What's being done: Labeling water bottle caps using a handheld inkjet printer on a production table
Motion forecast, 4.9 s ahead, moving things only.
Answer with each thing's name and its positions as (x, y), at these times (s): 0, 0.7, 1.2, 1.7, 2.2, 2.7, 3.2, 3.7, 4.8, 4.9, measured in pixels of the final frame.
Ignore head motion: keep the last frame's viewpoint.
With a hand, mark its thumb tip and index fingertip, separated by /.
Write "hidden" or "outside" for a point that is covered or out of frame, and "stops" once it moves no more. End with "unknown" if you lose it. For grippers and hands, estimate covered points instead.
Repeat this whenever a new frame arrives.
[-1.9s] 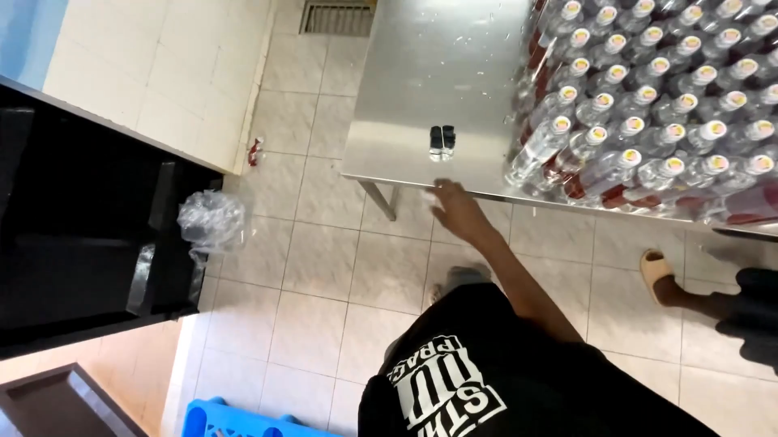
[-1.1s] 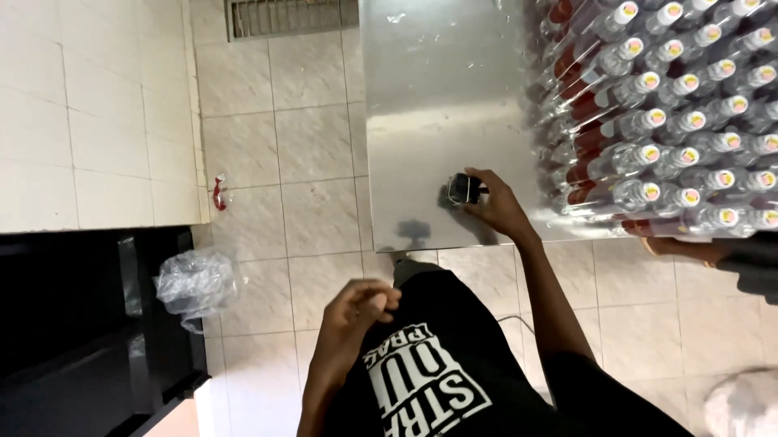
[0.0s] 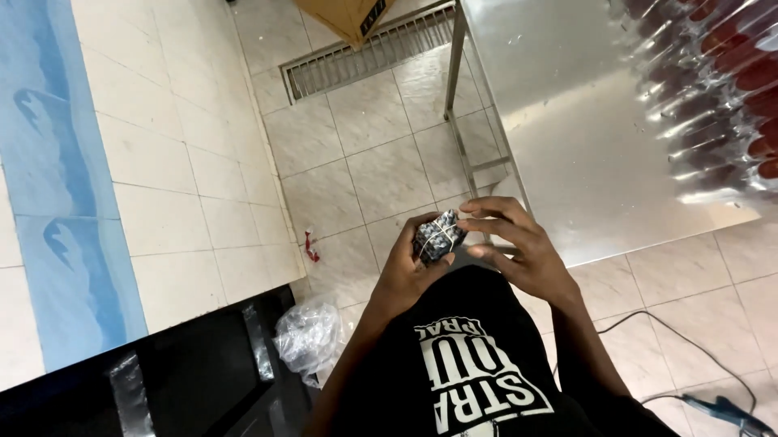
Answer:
stack of dark patterned cap seals: (438, 237) (391, 104) outside outside outside outside outside outside outside outside
thin pale rubber band: (439, 234) (395, 107) outside outside outside outside outside outside outside outside
left hand: (452, 259)/(442, 217) (405, 122)/(400, 105) outside outside outside outside outside outside outside outside
right hand: (466, 252)/(459, 224) (408, 114)/(415, 108) outside outside outside outside outside outside outside outside

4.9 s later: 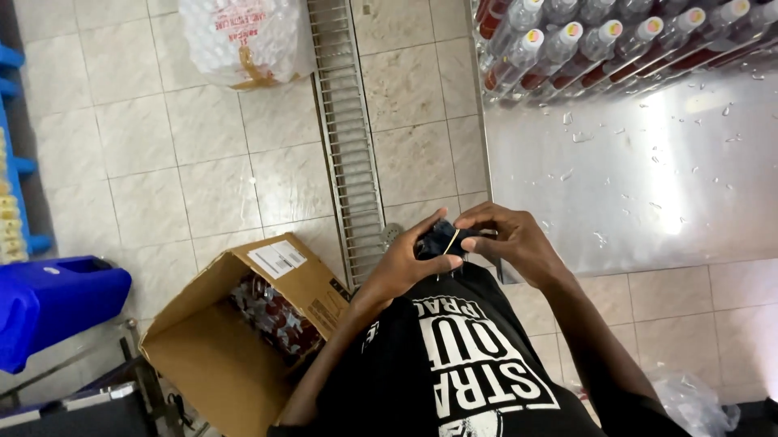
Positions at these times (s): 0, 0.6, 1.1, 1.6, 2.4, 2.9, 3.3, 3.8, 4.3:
stack of dark patterned cap seals: (442, 242) (432, 237) (435, 231) (437, 227) (519, 201) (571, 235) (592, 238) (640, 106) outside
small stack of dark patterned cap seals: hidden hidden hidden hidden hidden (584, 172) (600, 173) (604, 161) (604, 161)
thin pale rubber band: (452, 240) (444, 233) (440, 227) (438, 223) hidden hidden hidden hidden hidden
left hand: (461, 270)/(447, 214) (450, 239)/(449, 207) (450, 242)/(458, 210) (447, 238)/(466, 210) (526, 195)/(529, 205) (588, 189)/(600, 164) (594, 188)/(618, 167) (642, 93)/(646, 105) (614, 5)/(630, 33)
right hand: (463, 246)/(460, 227) (453, 239)/(452, 217) (449, 241)/(448, 216) (447, 240)/(446, 211) (525, 215)/(523, 194) (579, 238)/(581, 229) (603, 237)/(604, 233) (647, 113)/(659, 103) (577, 52)/(571, 48)

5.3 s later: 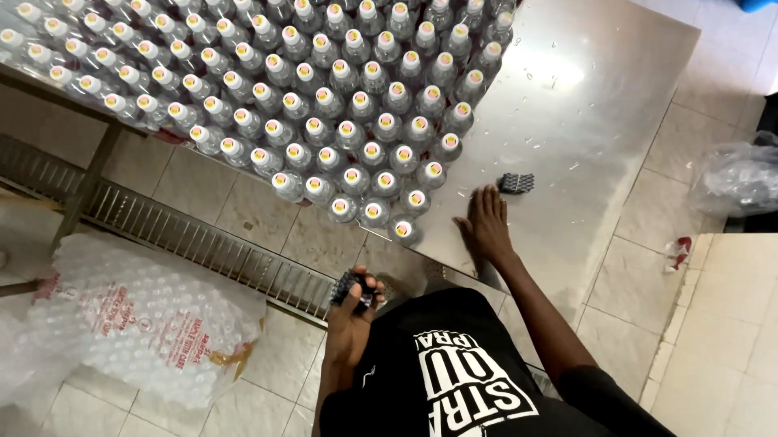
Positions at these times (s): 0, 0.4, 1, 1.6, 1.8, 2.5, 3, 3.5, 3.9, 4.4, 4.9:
stack of dark patterned cap seals: (353, 291) (370, 282) (377, 306) (379, 250) (371, 234) (361, 226) (362, 210) (398, 194) (396, 198) (368, 203) (370, 202)
left hand: (355, 284)/(364, 270) (364, 273)/(395, 260) (391, 304)/(407, 314) (384, 238)/(411, 239) (375, 223)/(401, 223) (365, 211)/(389, 213) (368, 196)/(393, 200) (408, 182)/(428, 194) (400, 183)/(428, 193) (368, 188)/(396, 192) (372, 187)/(399, 191)
right hand: (455, 217)/(478, 189) (443, 230)/(444, 216) (384, 308)/(383, 294) (423, 196)/(416, 178) (480, 88)/(479, 72) (490, 60)/(497, 43) (494, 58)/(495, 29) (407, 187)/(405, 161) (420, 154)/(414, 136) (470, 3)/outside (469, 34)/(465, 35)

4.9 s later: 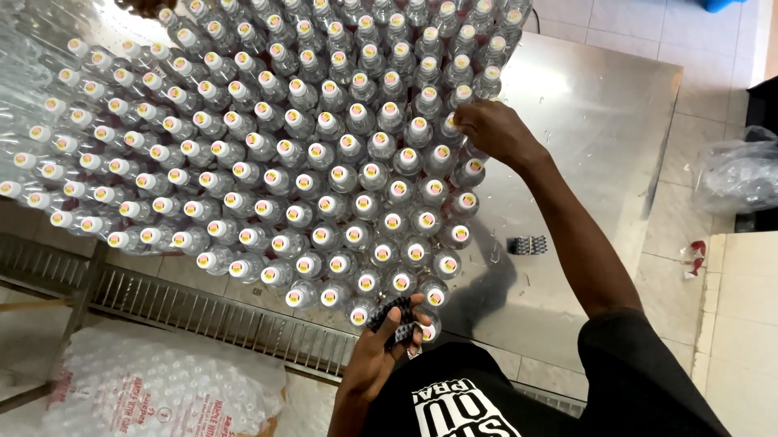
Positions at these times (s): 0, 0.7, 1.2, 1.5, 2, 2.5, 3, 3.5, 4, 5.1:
stack of dark patterned cap seals: (393, 320) (413, 307) (411, 316) (397, 317) (379, 322) (386, 317) (399, 315) (367, 326) (359, 337) (430, 313)
left hand: (393, 309)/(419, 298) (415, 302)/(439, 299) (414, 304)/(442, 298) (399, 307)/(428, 295) (379, 312)/(407, 298) (386, 306)/(414, 293) (402, 305)/(431, 293) (366, 320)/(394, 298) (355, 328)/(385, 304) (441, 313)/(461, 312)
right hand: (462, 125)/(459, 126) (425, 298)/(416, 279) (421, 283)/(406, 268) (433, 153)/(426, 143) (422, 126)/(420, 121) (421, 151)/(412, 134) (404, 296)/(391, 283) (383, 111)/(374, 96) (393, 109)/(394, 110) (442, 312)/(436, 288)

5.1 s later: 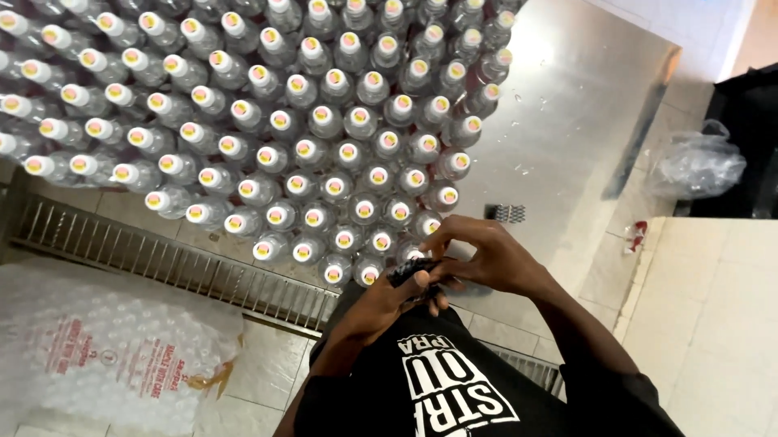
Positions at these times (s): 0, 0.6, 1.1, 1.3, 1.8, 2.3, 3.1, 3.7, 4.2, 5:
stack of dark patterned cap seals: (413, 274) (401, 265) (385, 271) (394, 274) (410, 268) (411, 277) (374, 279) (385, 274) (379, 279) (360, 283)
left hand: (426, 275)/(445, 275) (413, 253)/(438, 248) (395, 258)/(417, 253) (401, 259)/(424, 254) (422, 263)/(445, 258) (423, 269)/(445, 264) (380, 269)/(404, 258) (387, 262)/(415, 250) (391, 271)/(415, 257) (362, 271)/(390, 256)
right hand: (428, 274)/(425, 249) (455, 193)/(446, 176) (472, 134)/(476, 123) (473, 136)/(483, 131) (433, 267)/(431, 226) (429, 249)/(411, 220) (449, 111)/(444, 104) (405, 237)/(400, 211) (396, 257)/(382, 241) (418, 107)/(414, 100)

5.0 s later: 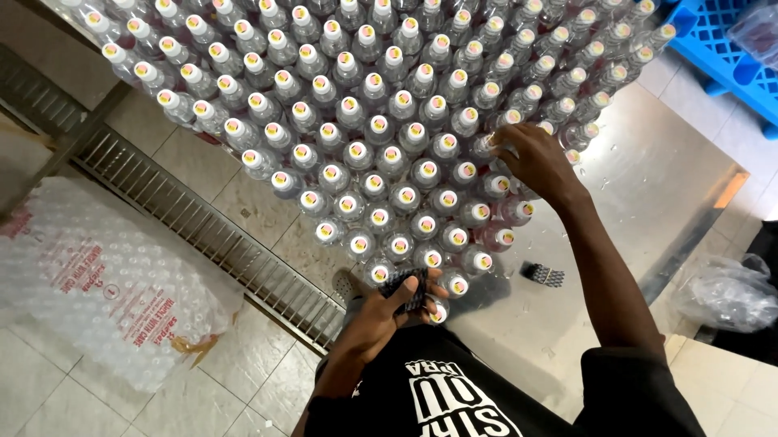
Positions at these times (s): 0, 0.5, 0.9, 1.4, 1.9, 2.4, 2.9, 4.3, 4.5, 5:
stack of dark patterned cap seals: (405, 289) (413, 291) (436, 289) (447, 292) (390, 275) (308, 231) (324, 215) (301, 222) (308, 223) (342, 222)
left hand: (412, 278)/(437, 275) (422, 280)/(445, 275) (449, 282)/(478, 274) (463, 283)/(485, 282) (396, 263)/(425, 262) (314, 219)/(350, 225) (326, 210)/(356, 221) (305, 209)/(338, 213) (312, 210)/(346, 215) (344, 211)/(375, 216)
right hand: (499, 152)/(497, 145) (503, 164)/(493, 132) (460, 280)/(446, 266) (483, 276)/(466, 248) (468, 110)/(457, 93) (474, 124)/(470, 119) (329, 213)/(344, 185) (462, 87)/(461, 85) (466, 84)/(459, 78) (364, 212)/(371, 186)

